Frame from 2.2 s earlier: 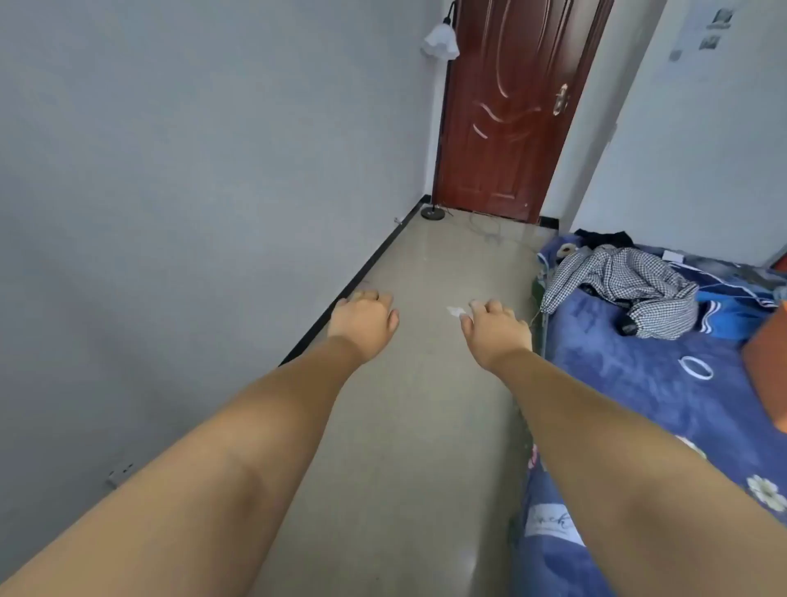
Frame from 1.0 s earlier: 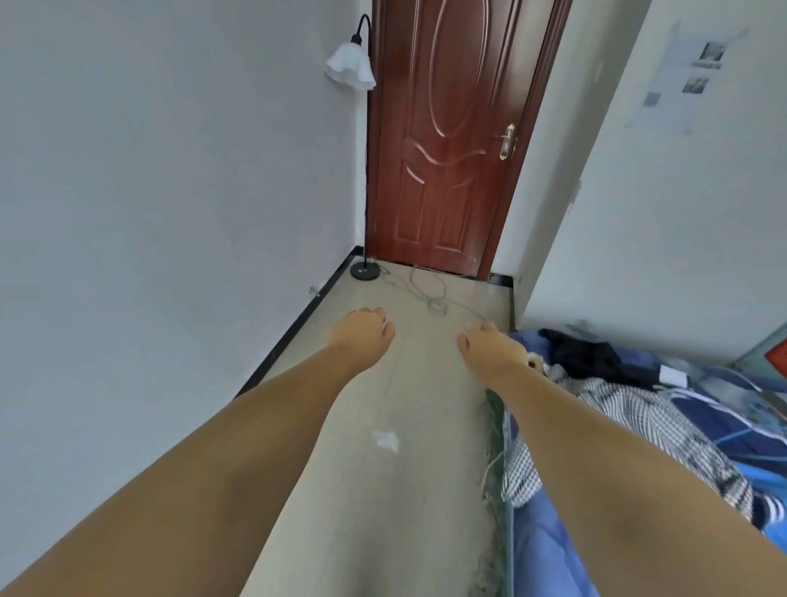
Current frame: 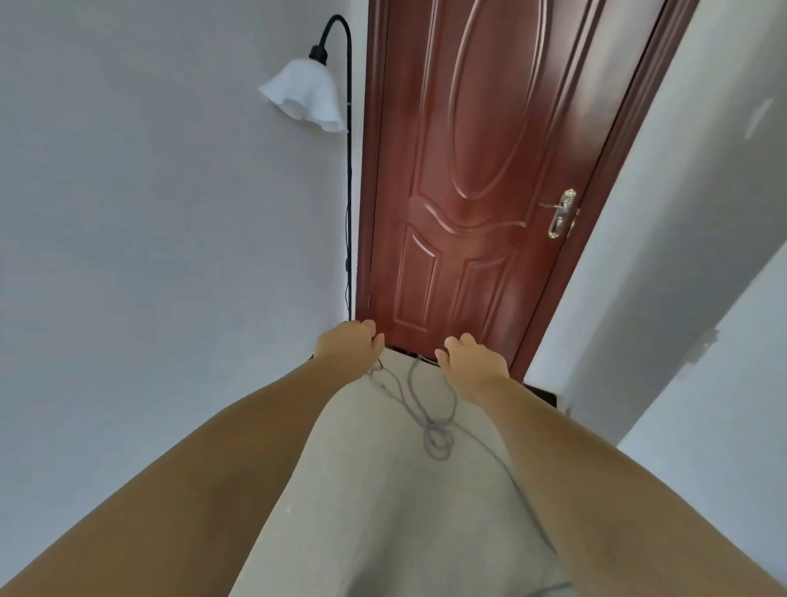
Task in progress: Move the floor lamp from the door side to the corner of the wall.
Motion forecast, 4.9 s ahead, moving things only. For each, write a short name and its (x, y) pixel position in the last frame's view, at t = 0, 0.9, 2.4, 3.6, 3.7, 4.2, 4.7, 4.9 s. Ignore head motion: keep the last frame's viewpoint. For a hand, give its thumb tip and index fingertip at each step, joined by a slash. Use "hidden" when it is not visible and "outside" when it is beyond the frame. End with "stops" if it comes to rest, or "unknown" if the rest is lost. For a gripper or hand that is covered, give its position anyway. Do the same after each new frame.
black floor lamp with white shade: (349, 209) (349, 209) (349, 209) (330, 215) (328, 212) (288, 222) (160, 323) outside
black power cord with inline switch: (347, 289) (347, 289) (338, 281) (316, 260) (313, 260) (306, 300) (221, 452) (114, 590)
left hand: (375, 332)/(365, 340) (380, 245)/(375, 252) (335, 245)/(338, 244) (346, 229)/(346, 225) (342, 226)/(344, 221) (304, 236)/(312, 234) (181, 343)/(203, 338) (18, 458)/(47, 440)
right hand: (440, 347)/(451, 349) (410, 247)/(414, 254) (372, 296)/(375, 300) (343, 276)/(346, 275) (341, 276)/(343, 273) (309, 300)/(316, 297) (216, 433)/(221, 438) (104, 561)/(120, 566)

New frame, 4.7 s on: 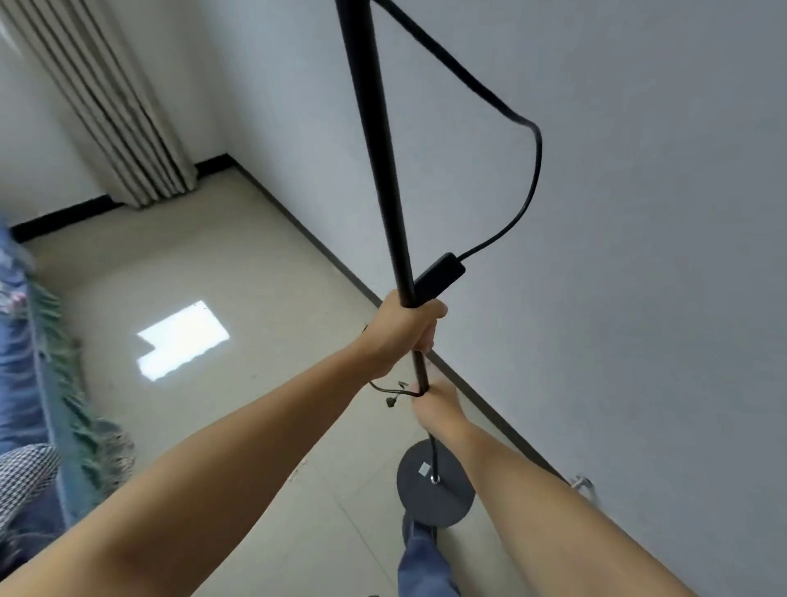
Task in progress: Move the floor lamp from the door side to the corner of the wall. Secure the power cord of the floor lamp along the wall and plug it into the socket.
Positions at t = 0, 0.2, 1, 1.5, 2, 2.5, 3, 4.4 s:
black floor lamp with white shade: (401, 265) (295, 185) (82, 20) outside outside (167, 22) (182, 31) (193, 82)
black power cord with inline switch: (378, 388) (296, 313) (115, 129) (88, 69) (108, 43) (152, 47) (176, 78) (238, 112)
left hand: (442, 314)/(420, 327) (340, 230)/(315, 228) (124, 56)/(99, 45) (100, 18)/(77, 4) (115, 2)/outside (168, 30)/(158, 25) (180, 35)/(170, 36) (228, 101)/(225, 108)
right hand: (415, 389)/(410, 394) (331, 314)/(329, 325) (154, 150)/(155, 154) (121, 88)/(120, 88) (131, 60)/(126, 57) (173, 73)/(169, 73) (191, 82)/(192, 88) (230, 107)/(229, 113)

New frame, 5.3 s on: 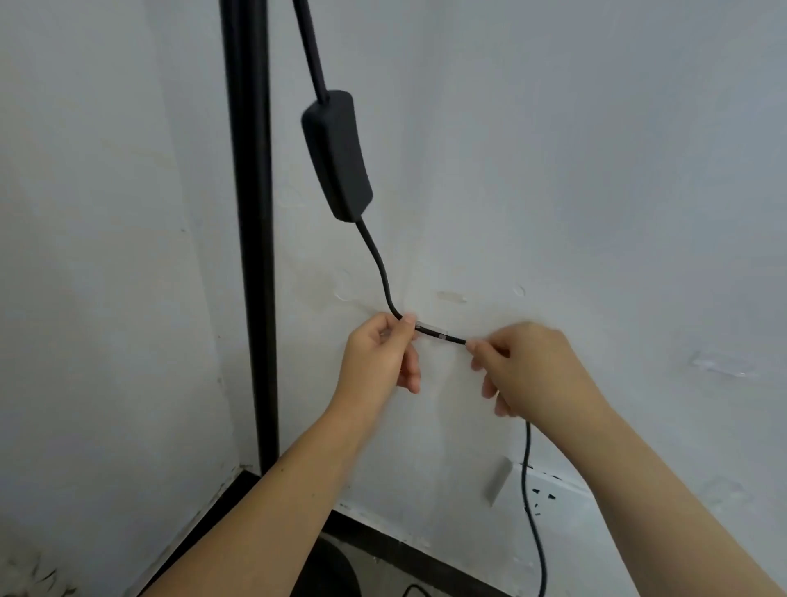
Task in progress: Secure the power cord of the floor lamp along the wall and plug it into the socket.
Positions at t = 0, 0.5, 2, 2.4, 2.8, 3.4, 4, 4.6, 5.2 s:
black power cord with inline switch: (437, 335) (477, 378) (603, 358) (634, 356) (662, 354) (652, 345) (654, 329) (674, 312) (666, 310)
left hand: (409, 314)/(414, 341) (503, 388)/(489, 428) (520, 345)/(552, 365) (566, 383)/(594, 413) (677, 475)/(694, 511) (634, 517)/(649, 539) outside (492, 561)/(488, 591) (474, 567)/(459, 567)
right hand: (472, 338)/(478, 374) (510, 438)/(504, 478) (776, 350)/outside (720, 443)/(677, 448) (716, 488)/(700, 527) (693, 519)/(664, 525) (594, 554)/(591, 574) (556, 564)/(552, 587) outside

